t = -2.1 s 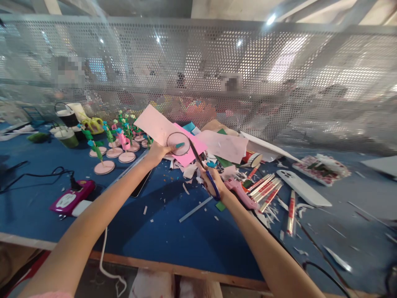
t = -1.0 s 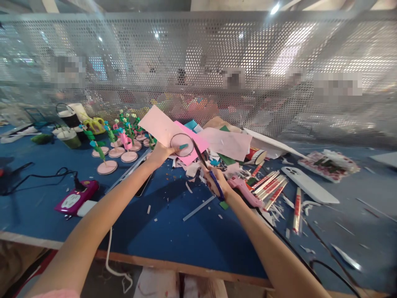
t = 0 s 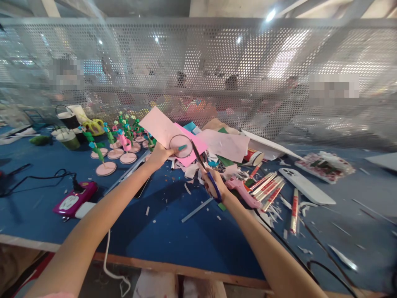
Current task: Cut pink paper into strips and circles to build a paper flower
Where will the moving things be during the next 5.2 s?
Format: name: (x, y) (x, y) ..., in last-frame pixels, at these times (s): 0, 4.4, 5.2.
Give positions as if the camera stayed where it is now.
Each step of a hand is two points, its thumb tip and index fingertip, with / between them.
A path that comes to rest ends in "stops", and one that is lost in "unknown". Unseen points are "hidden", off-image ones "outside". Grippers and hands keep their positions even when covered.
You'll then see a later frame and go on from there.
light pink paper strip with ring-edged circle: (164, 130) (170, 125) hidden

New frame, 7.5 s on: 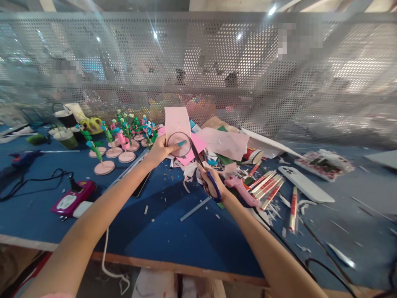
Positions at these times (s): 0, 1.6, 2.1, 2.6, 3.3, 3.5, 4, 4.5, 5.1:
light pink paper strip with ring-edged circle: (178, 130) hidden hidden (183, 131) (182, 133) (187, 135) (188, 135) (188, 132) (188, 129)

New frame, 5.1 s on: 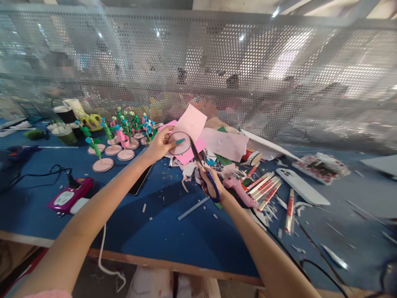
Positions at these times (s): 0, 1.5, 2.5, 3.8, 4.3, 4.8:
left hand: (183, 142)/(178, 130) (182, 142)/(178, 129) (182, 144)/(179, 131) (180, 146)/(179, 133) (185, 149)/(181, 138) (183, 150)/(182, 134)

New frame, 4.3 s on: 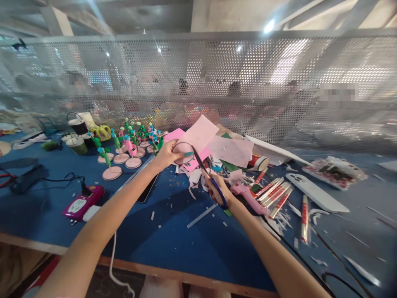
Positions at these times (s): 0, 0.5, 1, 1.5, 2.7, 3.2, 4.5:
light pink paper strip with ring-edged circle: (197, 137) (199, 140) (201, 139) (202, 145) (202, 146) (206, 147) (207, 149)
left hand: (191, 156)/(187, 145) (189, 157)/(187, 142) (186, 158)/(187, 141) (182, 161)/(188, 146) (180, 160)/(184, 143) (195, 158)/(191, 156) (192, 151)/(189, 161)

